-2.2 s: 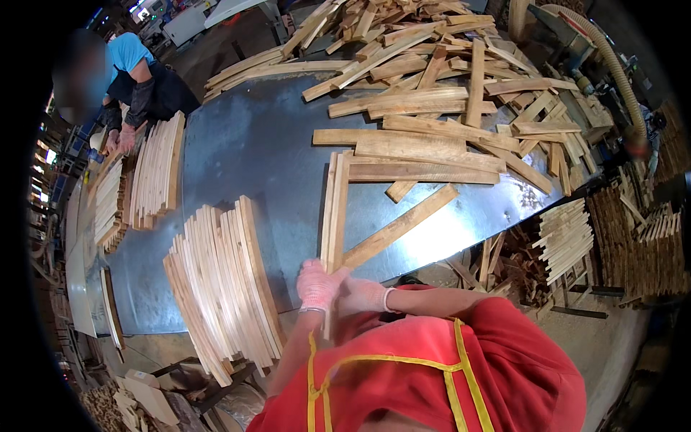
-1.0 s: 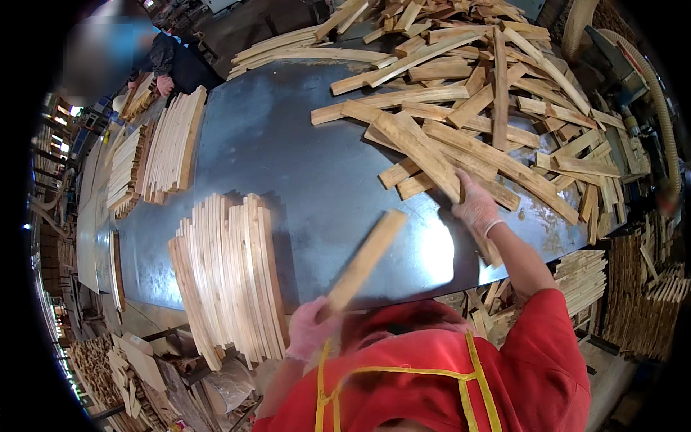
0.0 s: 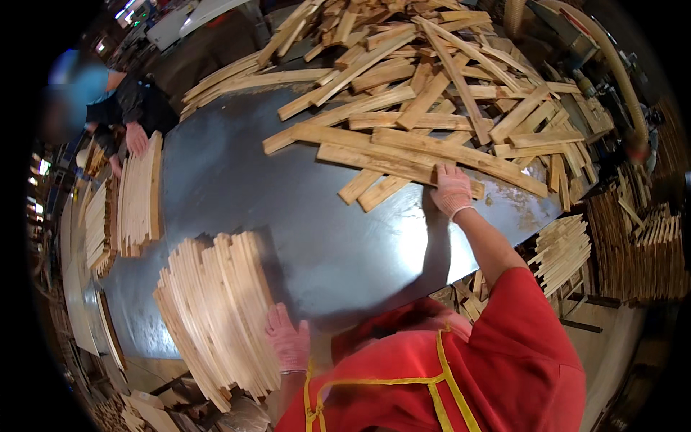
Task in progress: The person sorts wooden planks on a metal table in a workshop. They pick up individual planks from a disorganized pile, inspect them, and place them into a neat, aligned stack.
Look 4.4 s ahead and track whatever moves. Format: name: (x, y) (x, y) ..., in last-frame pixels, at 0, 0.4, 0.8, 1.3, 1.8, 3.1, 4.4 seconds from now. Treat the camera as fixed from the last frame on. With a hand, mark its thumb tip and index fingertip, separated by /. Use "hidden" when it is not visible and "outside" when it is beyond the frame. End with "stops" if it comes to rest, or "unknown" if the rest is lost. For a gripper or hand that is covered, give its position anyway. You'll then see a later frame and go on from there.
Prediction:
bunch of tan wooden planks: (399, 168) (412, 159) (405, 200) (378, 243) (383, 216) (285, 314) (285, 314)
light wooden plank: (461, 156) (466, 166) (447, 235) (415, 310) (396, 305) hidden hidden
tan wooden plank: (367, 144) (362, 162) (325, 195) stops
left hand: (303, 325)/(280, 305) (364, 289)/(348, 264) (374, 298)/(363, 277) (362, 319)/(346, 296) (371, 321)/(364, 304) (291, 382)/(283, 386) (246, 384)/(232, 384)
right hand: (434, 185)/(439, 167) (473, 181)/(471, 154) (447, 231)/(448, 204) (435, 306)/(432, 268) (442, 282)/(436, 241) (307, 319)/(294, 303) (259, 236)/(253, 216)

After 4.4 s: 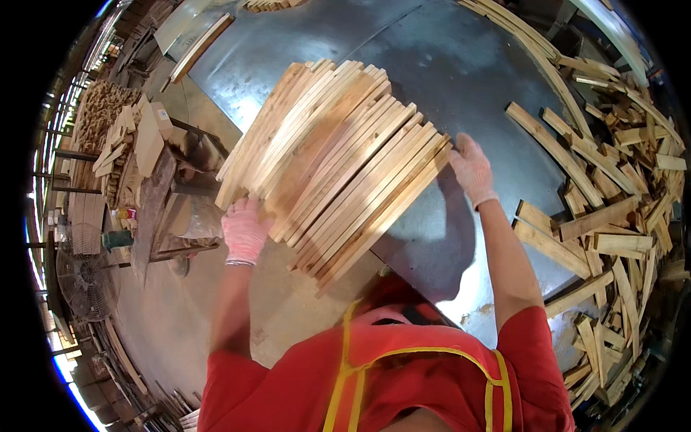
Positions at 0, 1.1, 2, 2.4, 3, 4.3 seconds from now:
left hand: (270, 213)/(260, 199) (326, 178)/(314, 153) (339, 191)/(332, 179) (383, 174)/(376, 162) (282, 198)/(288, 175) (427, 289)/(430, 267)
right hand: (448, 151)/(458, 134) (388, 232)/(399, 216) (382, 106)/(388, 94) (360, 189)/(373, 170) (345, 162)/(355, 164) (557, 252)/(581, 250)

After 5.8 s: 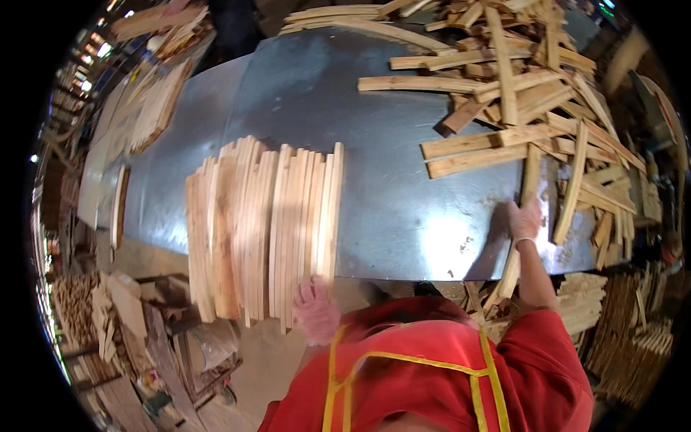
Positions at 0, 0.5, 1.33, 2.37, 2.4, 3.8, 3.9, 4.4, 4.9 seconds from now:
long tan wooden plank: (523, 221) (419, 235) (314, 229) hidden hidden hidden hidden hidden hidden
pinkish wooden plank: hidden hidden (280, 205) (532, 185) (532, 184) hidden hidden hidden hidden
left hand: (328, 299)/(318, 279) (342, 279)/(342, 256) (306, 262)/(285, 233) (539, 179)/(534, 179) (538, 176)/(532, 176) (337, 279)/(328, 262) (340, 277)/(330, 258) (254, 228)/(250, 225) (201, 239)/(188, 233)
right hand: (509, 203)/(526, 195) (416, 227)/(418, 213) (325, 233)/(320, 237) (575, 270)/(572, 275) (574, 265)/(570, 271) (345, 174)/(348, 151) (331, 150)/(338, 130) (339, 246)/(346, 220) (251, 242)/(263, 247)

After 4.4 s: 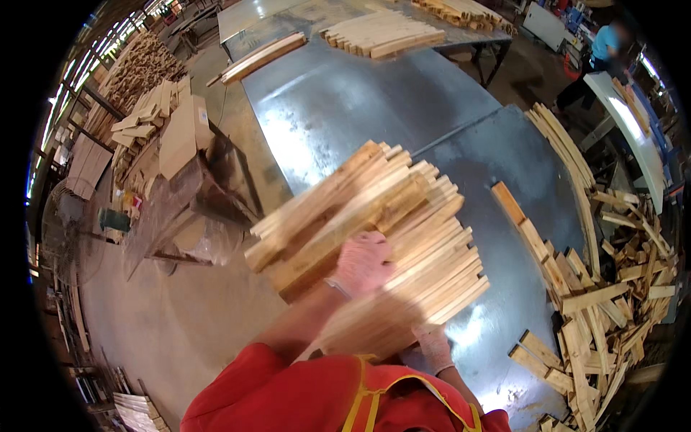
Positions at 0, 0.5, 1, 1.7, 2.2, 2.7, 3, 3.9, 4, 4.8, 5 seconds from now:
knotty pale wooden plank: (545, 375) (545, 375) (545, 375) (513, 266) (389, 217) (387, 221) (387, 221) hidden hidden hidden hidden
tan wooden plank: hidden hidden (603, 329) (603, 329) (603, 329) (523, 378) (511, 358) (382, 215) (382, 215) hidden hidden
light wooden plank: hidden hidden hidden hidden hidden (595, 387) (595, 387) (518, 359) (509, 347) (409, 260) (382, 233)
yellowish wooden plank: hidden hidden hidden hidden hidden (518, 391) (518, 391) (518, 391) (518, 391) (481, 372) (451, 339)
left hand: (391, 265)/(386, 254) (320, 192)/(315, 175) (323, 198)/(324, 167) (349, 227)/(359, 200) (353, 238)/(366, 210) (343, 224)/(360, 206) (340, 227)/(358, 209) (356, 249)/(368, 223) (381, 282)/(399, 256) (352, 288)/(352, 281) (332, 258)/(340, 238)
right hand: (417, 332)/(437, 316) (369, 263)/(370, 273) (403, 233)/(414, 226) (508, 259)/(498, 253) (374, 224)/(376, 221) (520, 361)/(530, 377) (492, 345)/(502, 333) (493, 353)/(509, 336) (489, 339)/(496, 323) (494, 372)/(502, 372) (476, 345)/(478, 335)

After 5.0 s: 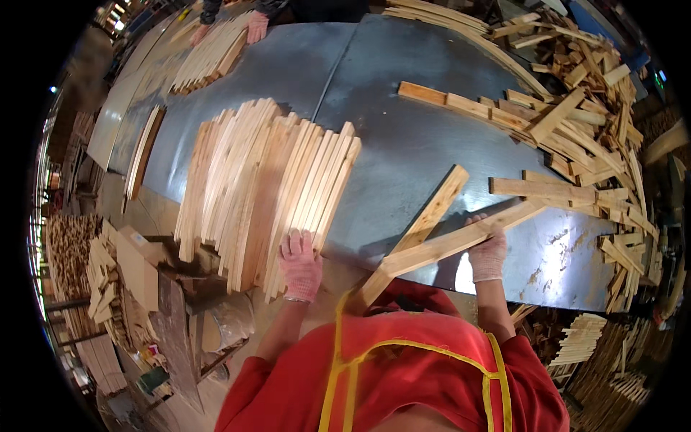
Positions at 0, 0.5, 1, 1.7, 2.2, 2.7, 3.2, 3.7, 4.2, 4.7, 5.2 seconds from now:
yellowish wooden plank: (464, 238) (384, 206) (334, 214) hidden hidden hidden hidden hidden hidden hidden hidden
knotty golden wooden plank: (416, 232) (415, 233) (421, 228) (345, 214) (345, 214) hidden hidden hidden hidden hidden hidden
tan wooden plank: (543, 190) (543, 190) (528, 184) (450, 212) (412, 199) (397, 199) (338, 204) hidden hidden hidden hidden
pale wooden plank: hidden hidden hidden (558, 216) (551, 218) (482, 204) (363, 190) (367, 176) (365, 180) hidden hidden
orange-brown wooden plank: (459, 105) (459, 105) (459, 105) (459, 105) (459, 105) (459, 105) (459, 105) (421, 98) (440, 188) (421, 201) (421, 201)
light wooden plank: hidden hidden hidden hidden hidden hidden hidden (458, 105) (370, 115) (338, 152) (282, 203)
pair of wooden planks: hidden hidden hidden hidden hidden hidden hidden hidden (488, 162) (488, 162) (480, 204)
left hand: (316, 253)/(308, 232) (363, 250)/(357, 238) (393, 284)/(386, 252) (386, 262)/(372, 234) (390, 250)/(387, 223) (373, 226)/(385, 224) (357, 253)/(344, 229) (351, 237)/(343, 207) (350, 234)/(345, 208) (366, 219)/(355, 203) (285, 254)/(268, 230)
right hand: (489, 226)/(484, 217) (439, 203)/(440, 193) (520, 192)/(523, 171) (473, 165)/(453, 166) (529, 215)/(532, 196) (488, 167)/(486, 168) (361, 198)/(360, 197) (463, 127)/(473, 104) (415, 167)/(421, 148) (368, 262)/(371, 228) (505, 199)/(507, 203)

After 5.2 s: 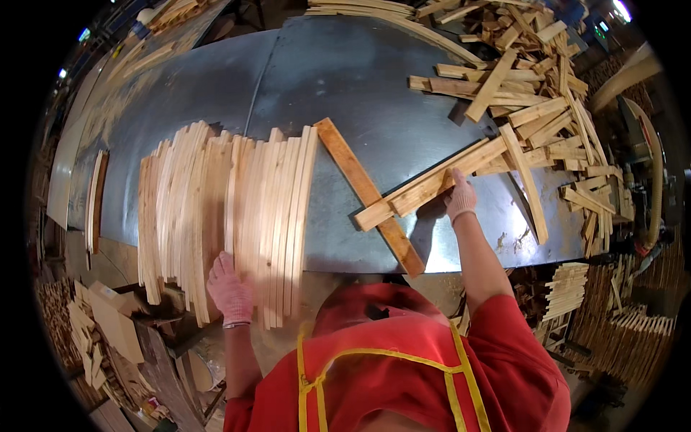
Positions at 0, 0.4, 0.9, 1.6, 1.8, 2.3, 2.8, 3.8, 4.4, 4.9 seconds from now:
orange-brown wooden plank: (369, 197) (369, 197) (371, 210) (309, 217) (310, 210) hidden hidden hidden hidden hidden
pair of wooden planks: (432, 184) (408, 171) (337, 195) (300, 197) (295, 195) hidden hidden hidden hidden hidden
pale wooden plank: (527, 181) (527, 181) (527, 181) (527, 181) (527, 181) (483, 194) (339, 205) hidden hidden hidden
light wooden plank: hidden hidden hidden hidden hidden hidden hidden (427, 183) (339, 235) (332, 204)
golden wooden plank: hidden hidden hidden hidden hidden hidden (494, 121) (424, 128) (408, 164) (354, 203)
brown wooden plank: hidden hidden hidden hidden hidden hidden hidden (508, 162) (508, 162) (484, 217)
left hand: (245, 272)/(223, 251) (378, 246)/(355, 209) (341, 253)/(333, 245) (318, 246)/(290, 219) (310, 251)/(288, 224) (360, 235)/(345, 217) (325, 258)/(310, 237) (436, 212)/(427, 200) (392, 227)/(367, 210) (335, 264)/(319, 243)
right hand: (455, 173)/(459, 177) (390, 192)/(396, 182) (367, 227)/(374, 194) (328, 286)/(314, 273) (419, 214)/(416, 204) (468, 202)/(463, 191) (431, 221)/(430, 204) (469, 161)/(470, 137) (433, 232)/(432, 211) (491, 216)/(503, 206)

